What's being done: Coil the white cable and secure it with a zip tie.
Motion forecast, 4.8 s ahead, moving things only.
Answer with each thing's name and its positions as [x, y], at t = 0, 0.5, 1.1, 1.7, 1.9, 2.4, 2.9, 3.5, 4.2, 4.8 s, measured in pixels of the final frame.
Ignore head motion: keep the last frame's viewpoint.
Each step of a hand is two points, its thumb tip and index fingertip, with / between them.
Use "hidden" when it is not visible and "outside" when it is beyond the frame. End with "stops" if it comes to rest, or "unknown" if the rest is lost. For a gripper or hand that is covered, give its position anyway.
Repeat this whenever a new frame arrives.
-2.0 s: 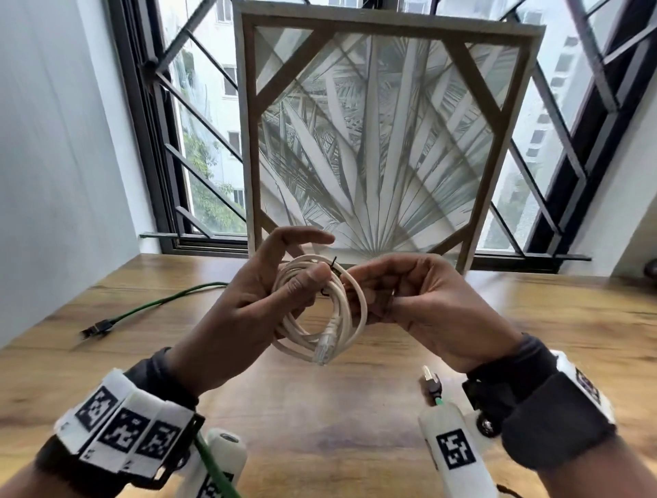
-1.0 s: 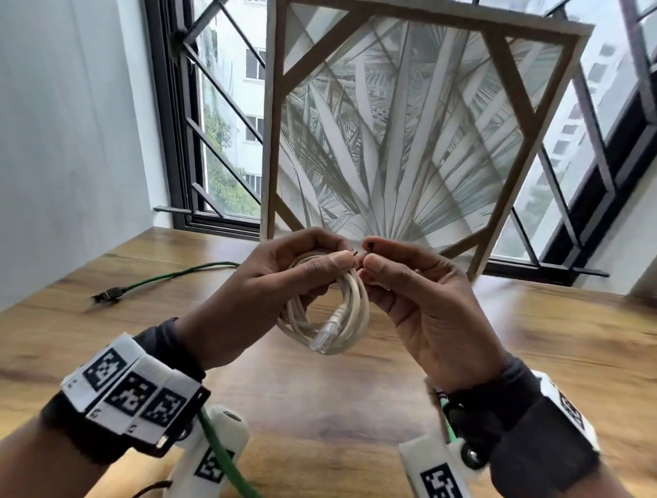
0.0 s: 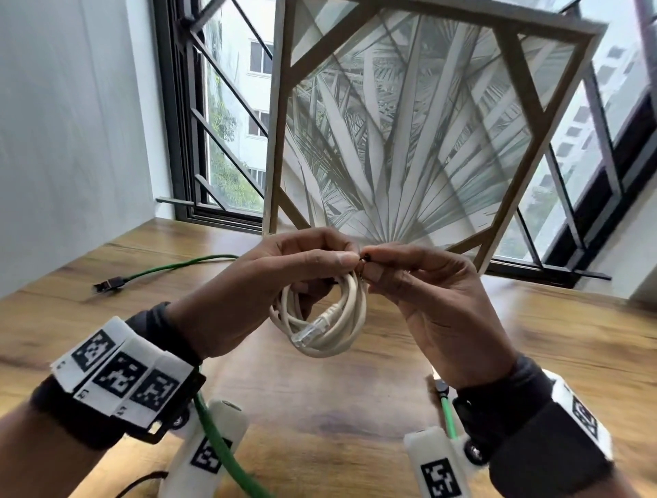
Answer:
white cable: [320, 313] [322, 319] [324, 318] [331, 310] [333, 309] [339, 307] [344, 310] [351, 311] [344, 315] [344, 310]
black zip tie: [364, 259] [366, 262] [365, 263] [364, 264] [365, 271] [368, 260] [372, 265] [371, 263] [368, 274] [368, 268]
left hand: [346, 263]/[352, 269] [349, 271]/[355, 276] [349, 270]/[353, 276] [355, 265]/[357, 272] [352, 271]/[355, 274] [350, 252]/[367, 269] [361, 269]/[368, 271] [366, 271]/[378, 274] [363, 296]/[363, 283] [370, 287]/[361, 272]
right hand: [380, 283]/[372, 257] [387, 278]/[376, 258] [381, 287]/[377, 264] [380, 282]/[373, 268] [373, 269]/[375, 269] [386, 252]/[389, 264] [385, 251]/[387, 266] [390, 248]/[380, 260] stops

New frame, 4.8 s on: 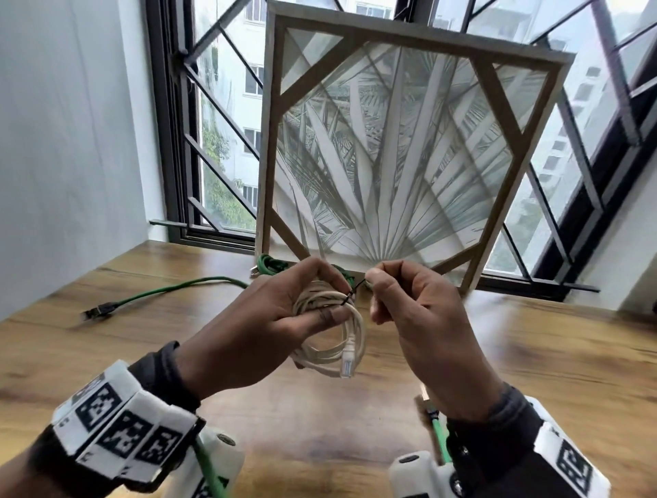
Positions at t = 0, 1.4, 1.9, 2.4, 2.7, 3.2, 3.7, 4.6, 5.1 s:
white cable: [331, 334] [339, 346] [330, 330] [322, 344] [320, 337] [313, 344] stops
black zip tie: [353, 292] [362, 295] [353, 273] [348, 288] [350, 275] [344, 299] stops
left hand: [355, 311]/[346, 295] [347, 297]/[342, 294] [338, 282]/[357, 286] [340, 297]/[346, 307] [336, 288]/[341, 299] [340, 296]/[337, 305] [336, 297]/[336, 304] [334, 298]/[337, 304] [340, 298]/[339, 303]
right hand: [372, 271]/[366, 284] [373, 287]/[365, 290] [374, 281]/[359, 283] [360, 297]/[353, 277] [372, 293]/[366, 260] [357, 299]/[366, 260] [359, 296]/[372, 252] [360, 296]/[373, 250] [357, 297]/[367, 257]

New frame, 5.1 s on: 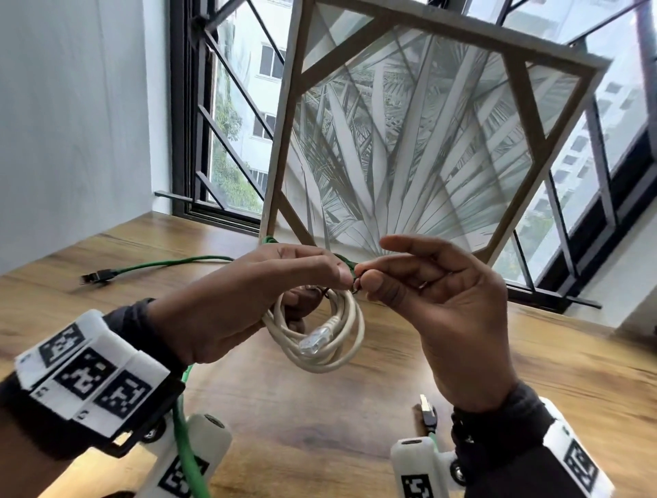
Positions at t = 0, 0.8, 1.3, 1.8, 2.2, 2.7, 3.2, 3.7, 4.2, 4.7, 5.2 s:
white cable: [317, 330] [325, 325] [327, 326] [338, 332] [329, 332] [332, 328] [336, 339] [337, 333] [337, 331] [339, 323] [340, 335]
black zip tie: [356, 284] [361, 270] [361, 276] [362, 290] [341, 295] [351, 287] [357, 294] [361, 290] [361, 288] [364, 282] [365, 288]
left hand: [353, 285]/[351, 290] [354, 276]/[354, 282] [362, 286]/[350, 289] [363, 285]/[355, 301] [359, 285]/[349, 295] [345, 278]/[344, 299] [357, 287]/[342, 309] [354, 289]/[354, 298] [357, 285]/[351, 294] [361, 287]/[350, 287] [357, 292]/[359, 300]
right hand: [373, 285]/[385, 245] [369, 295]/[380, 258] [379, 277]/[384, 249] [383, 278]/[431, 262] [350, 295]/[402, 273] [372, 282]/[392, 264] [366, 285]/[396, 270] [374, 281]/[419, 281] [374, 278]/[421, 280] [387, 274]/[408, 262] [381, 293]/[374, 285]

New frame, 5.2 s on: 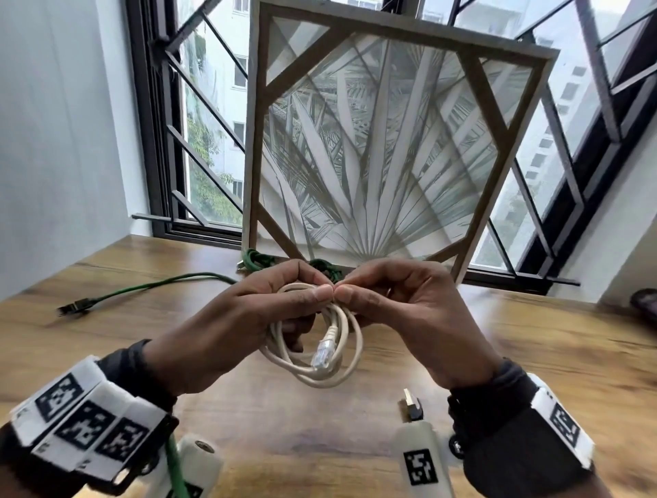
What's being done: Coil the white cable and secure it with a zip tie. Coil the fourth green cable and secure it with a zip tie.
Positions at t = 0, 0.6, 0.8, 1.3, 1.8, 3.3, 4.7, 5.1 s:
white cable: [314, 341] [312, 323] [309, 327] [306, 330] [307, 333] [322, 304] [309, 304] [309, 304]
green cable: [185, 275] [185, 275] [185, 275] [185, 275] [185, 275] [185, 275] [117, 444] [220, 274]
black zip tie: [335, 293] [332, 274] [330, 275] [331, 283] [333, 291] hidden hidden hidden
left hand: [326, 298]/[330, 304] [318, 284]/[329, 285] [318, 285]/[325, 293] [321, 286]/[326, 295] [319, 295]/[329, 298] [286, 266]/[274, 273] [213, 283]/[235, 325] [151, 294]/[174, 332]
right hand: [350, 296]/[344, 289] [352, 275]/[338, 272] [346, 280]/[338, 272] [346, 292]/[339, 279] [344, 291]/[367, 253] [323, 291]/[336, 293] [402, 372]/[402, 377] [405, 241]/[394, 259]

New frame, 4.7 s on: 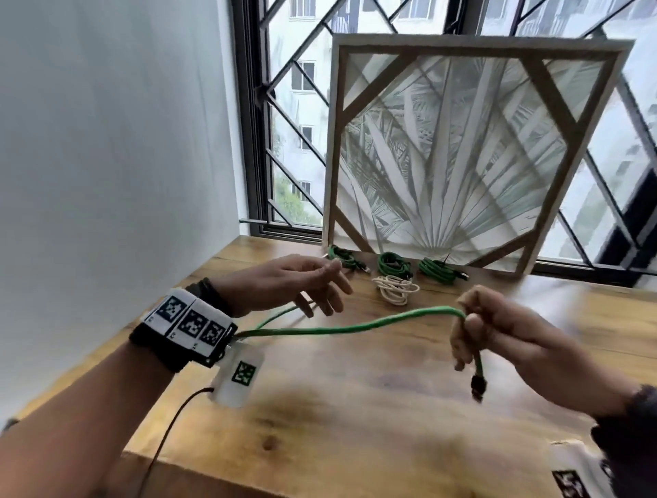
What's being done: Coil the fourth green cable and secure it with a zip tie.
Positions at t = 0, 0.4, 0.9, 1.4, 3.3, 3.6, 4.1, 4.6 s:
green cable: [328, 331] [348, 259] [321, 223] [331, 246] [385, 309] [376, 317] [383, 280] [413, 306]
left hand: [337, 266]/[344, 295] [320, 268]/[327, 290] [314, 203]/[284, 207] [312, 218]/[297, 221] [365, 271]/[362, 261] [372, 262]/[364, 264] [377, 283]/[383, 278] [386, 330]/[387, 333]
right hand: [466, 319]/[466, 327] [468, 236]/[459, 250] [418, 261]/[406, 312] [404, 292]/[430, 320] [393, 279]/[361, 327] [381, 278]/[365, 336] [401, 267]/[406, 281] [476, 254]/[481, 240]

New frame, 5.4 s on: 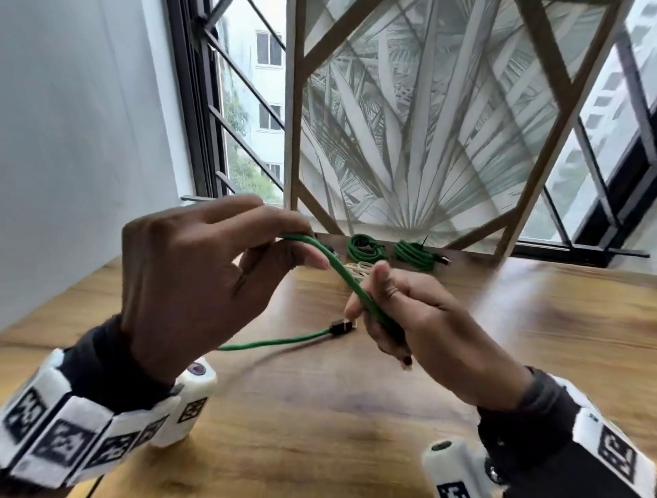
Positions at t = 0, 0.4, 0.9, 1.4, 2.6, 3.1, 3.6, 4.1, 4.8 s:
green cable: [344, 272] [352, 310] [370, 276] [445, 280] [384, 287] [433, 271] [412, 286] [383, 322] [377, 305]
left hand: [329, 239]/[315, 240] [329, 234]/[317, 239] [346, 286]/[345, 306] [358, 312]/[340, 320] [314, 240]/[323, 242] [324, 313]/[388, 286] [370, 339]/[368, 328] [357, 307]/[353, 297] [344, 334]/[340, 322]
right hand: [374, 265]/[354, 328] [353, 278]/[358, 357] [446, 221]/[444, 211] [484, 208]/[488, 205] [395, 252]/[448, 314] [502, 204]/[509, 205] [406, 232]/[401, 258] [366, 291]/[368, 343] [388, 311]/[430, 329]

